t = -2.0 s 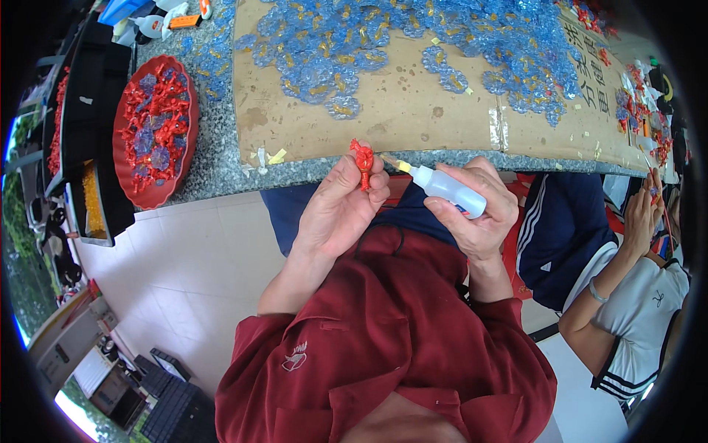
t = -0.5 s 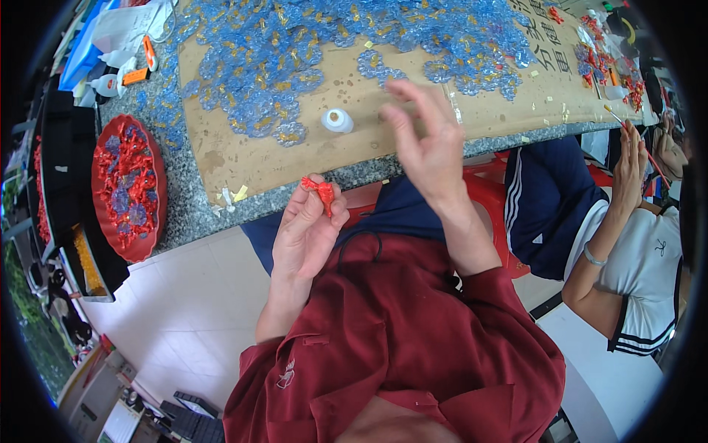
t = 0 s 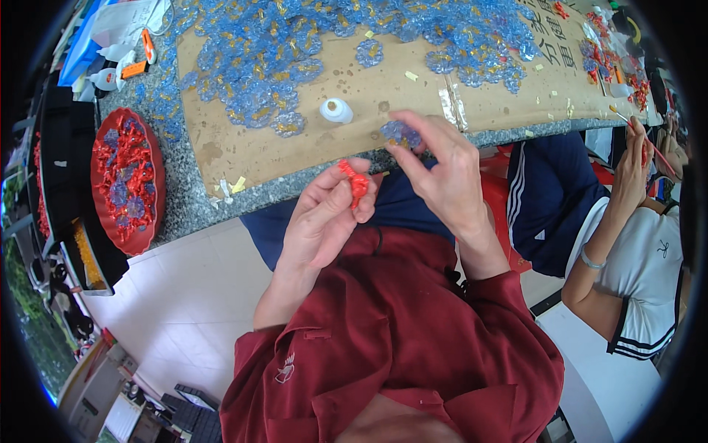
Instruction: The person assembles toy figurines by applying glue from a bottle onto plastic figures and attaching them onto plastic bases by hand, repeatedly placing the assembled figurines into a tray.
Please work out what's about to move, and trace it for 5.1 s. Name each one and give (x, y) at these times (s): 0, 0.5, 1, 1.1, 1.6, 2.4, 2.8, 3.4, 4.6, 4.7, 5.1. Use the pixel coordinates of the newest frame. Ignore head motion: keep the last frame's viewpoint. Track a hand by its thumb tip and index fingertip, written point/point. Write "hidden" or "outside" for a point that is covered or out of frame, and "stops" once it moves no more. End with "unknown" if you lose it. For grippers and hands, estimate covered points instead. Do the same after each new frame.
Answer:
white glue bottle: (336, 111) (336, 111) (336, 111) (336, 111) (336, 111) (336, 111) (336, 111) (336, 111) (367, 117) stops
red plastic figure: (355, 183) (362, 188) (360, 195) (362, 196) (368, 198) (367, 205) (359, 218) (340, 223) outside hidden hidden
translucent blue base: (399, 134) (384, 169) (397, 196) (395, 200) (393, 197) (387, 212) (375, 231) (364, 236) hidden hidden hidden
left hand: (339, 186)/(363, 164) (352, 193)/(369, 177) (359, 202)/(356, 185) (362, 203)/(358, 188) (369, 205)/(363, 190) (369, 211)/(366, 200) (362, 230)/(361, 216) (350, 240)/(342, 224) outside outside outside
right hand: (402, 146)/(403, 116) (396, 176)/(381, 147) (403, 197)/(404, 173) (403, 201)/(406, 180) (408, 192)/(406, 179) (384, 217)/(385, 195) (376, 234)/(381, 215) (371, 239)/(372, 215) (364, 128)/(368, 102) (363, 132)/(367, 104) (362, 131)/(364, 107)

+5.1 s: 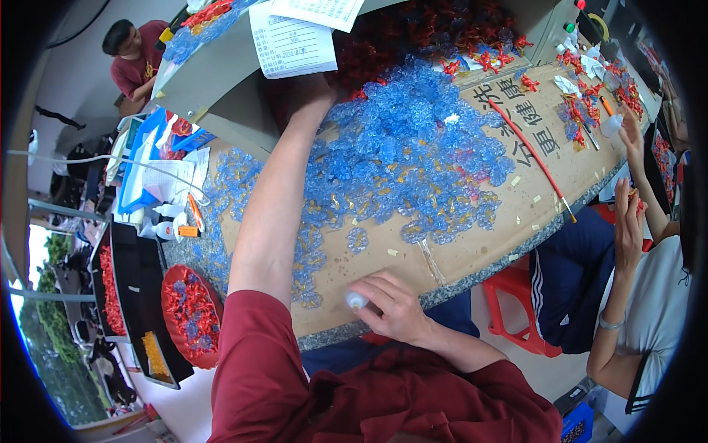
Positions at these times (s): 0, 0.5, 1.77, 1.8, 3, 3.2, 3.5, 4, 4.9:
white glue bottle: (357, 300) (375, 297) (387, 335) (385, 340) (387, 354) (392, 351) (364, 306) (335, 293) (335, 293)
red plastic figure: hidden (311, 145) (342, 340) (341, 340) (343, 340) (343, 340) (338, 343) (286, 335) (367, 341)
translucent blue base: (357, 239) (357, 239) (357, 239) (357, 239) (357, 239) (357, 239) (357, 239) (354, 240) (382, 328)
left hand: (329, 77)/(318, 61) (309, 129)/(322, 123) (325, 339)/(343, 338) (325, 339)/(343, 338) (328, 339)/(345, 339) (329, 339)/(345, 342) (323, 341)/(339, 344) (271, 336)/(290, 334) (351, 342)/(366, 341)
right hand: (359, 303)/(354, 288) (369, 299)/(369, 282) (378, 339)/(382, 314) (379, 344)/(382, 320) (382, 361)/(381, 339) (387, 357)/(387, 334) (363, 312)/(360, 292) (365, 249)/(354, 233) (390, 335)/(379, 314)

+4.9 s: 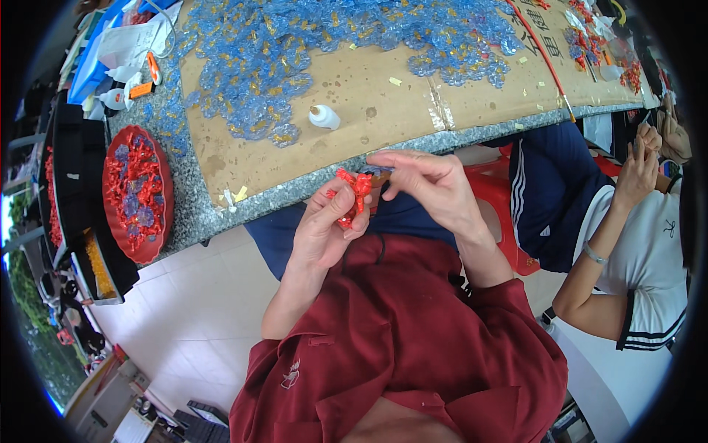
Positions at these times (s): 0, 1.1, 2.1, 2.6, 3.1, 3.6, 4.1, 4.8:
white glue bottle: (324, 116) (324, 116) (324, 116) (324, 116) (324, 116) (324, 116) (359, 119) (394, 147)
red plastic figure: (360, 187) (363, 197) (367, 206) (321, 210) (80, 211) hidden hidden hidden
translucent blue base: (379, 173) (388, 199) (386, 216) (341, 221) (92, 195) hidden hidden hidden
red plastic figure: hidden hidden hidden hidden hidden hidden (303, 180) (328, 176)
left hand: (339, 187)/(358, 189) (355, 201)/(357, 185) (355, 203)/(367, 192) (304, 208)/(304, 193) (82, 204)/(77, 203) (96, 215)/(96, 202) (284, 161)/(309, 141) (312, 176)/(331, 163)
right hand: (392, 179)/(379, 150) (397, 197)/(386, 183) unknown

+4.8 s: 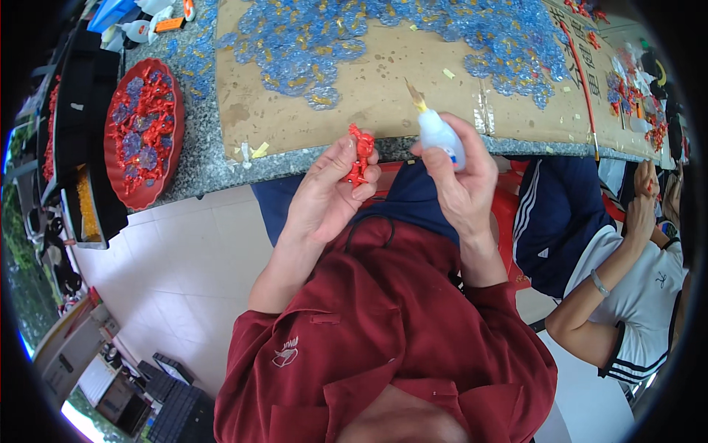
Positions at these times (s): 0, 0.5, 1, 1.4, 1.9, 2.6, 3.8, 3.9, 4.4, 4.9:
white glue bottle: (440, 137) (432, 174) (433, 180) (452, 139) (385, 88) stops
red plastic figure: (362, 150) (353, 146) (356, 148) (353, 153) (347, 158) (393, 163) (386, 181) (385, 181) (386, 191) (383, 195)
translucent blue base: (477, 64) (477, 64) (477, 64) (477, 64) (458, 97) (424, 152) (412, 193) (410, 195) (405, 205) (401, 207)
left hand: (345, 147)/(368, 137) (334, 145)/(359, 130) (336, 144)/(361, 131) (334, 146)/(357, 138) (329, 151)/(351, 148) (376, 154)/(403, 151) (394, 191)/(394, 172) (391, 192)/(390, 174) (388, 195)/(391, 184) (386, 204)/(385, 191)
right hand: (417, 154)/(428, 125) (411, 185)/(428, 154) (413, 190)/(428, 159) (429, 147)/(442, 121) (452, 81)/(457, 63) (426, 167)/(420, 141) (410, 196)/(414, 174) (408, 198)/(416, 177) (401, 210)/(413, 189) (396, 214)/(413, 195)

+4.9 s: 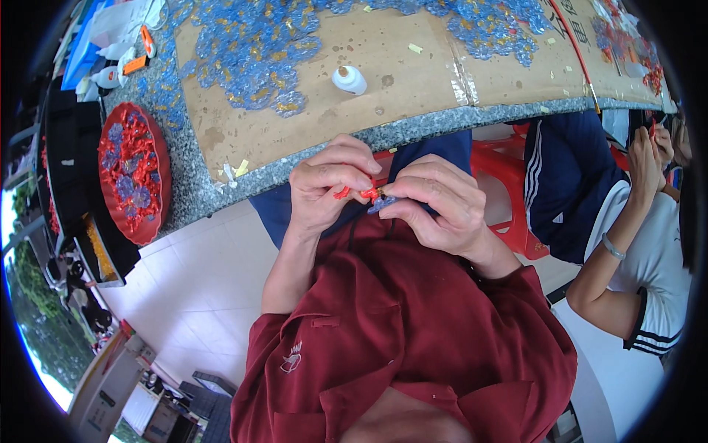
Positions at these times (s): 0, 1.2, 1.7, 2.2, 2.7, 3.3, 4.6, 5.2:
red plastic figure: (366, 193) (361, 202) (366, 199) (364, 198) (365, 200) (366, 205) (367, 203) (349, 197)
translucent blue base: (382, 205) (379, 219) (380, 219) (382, 214) (378, 221) (384, 221) (376, 227) (361, 218)
left hand: (371, 201)/(367, 188) (362, 212)/(355, 203) (359, 207)/(359, 196) (361, 208)/(361, 197) (357, 211)/(355, 201) (369, 214)/(367, 205) (355, 209)/(360, 208) (350, 211)/(342, 182)
right hand: (383, 210)/(394, 188) (375, 230)/(388, 205) (378, 226)/(388, 204) (379, 224)/(388, 201) (377, 228)/(386, 207) (379, 229)/(389, 208) (373, 233)/(383, 211) (387, 221)/(399, 181)

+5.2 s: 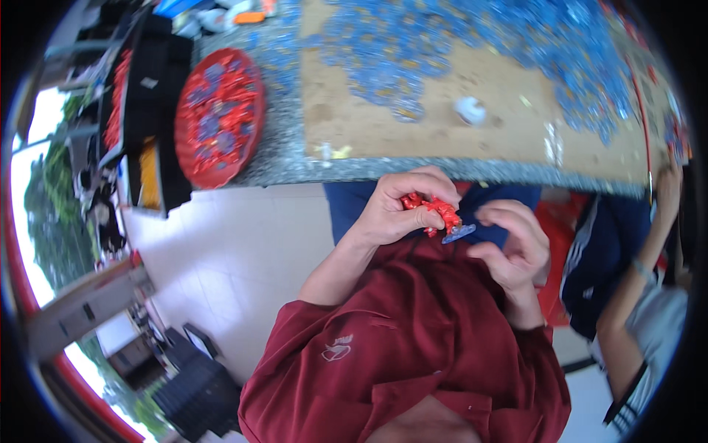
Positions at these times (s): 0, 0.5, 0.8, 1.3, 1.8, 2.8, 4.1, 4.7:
white glue bottle: (469, 110) (469, 110) (469, 110) (511, 159) (498, 184) (517, 224) (539, 199) (456, 117)
red plastic figure: (444, 213) (184, 111) hidden hidden hidden hidden hidden hidden
translucent blue base: (458, 234) (200, 108) hidden hidden hidden hidden hidden hidden
red plastic figure: hidden hidden (257, 147) (440, 175) (450, 198) (443, 186) (445, 189) (433, 188)
left hand: (440, 225)/(442, 197) (196, 103)/(181, 102) (266, 151)/(256, 106) (422, 171)/(429, 147) (463, 205)/(463, 180) (424, 179)/(448, 169) (431, 189)/(461, 178) (419, 186)/(443, 175)
right hand: (466, 244)/(489, 212) (510, 175)/(517, 160) (483, 162)/(517, 118) (498, 165)/(509, 139) (471, 200)/(491, 164) (495, 230)/(518, 201) (514, 204)/(533, 175) (550, 115)/(565, 99)

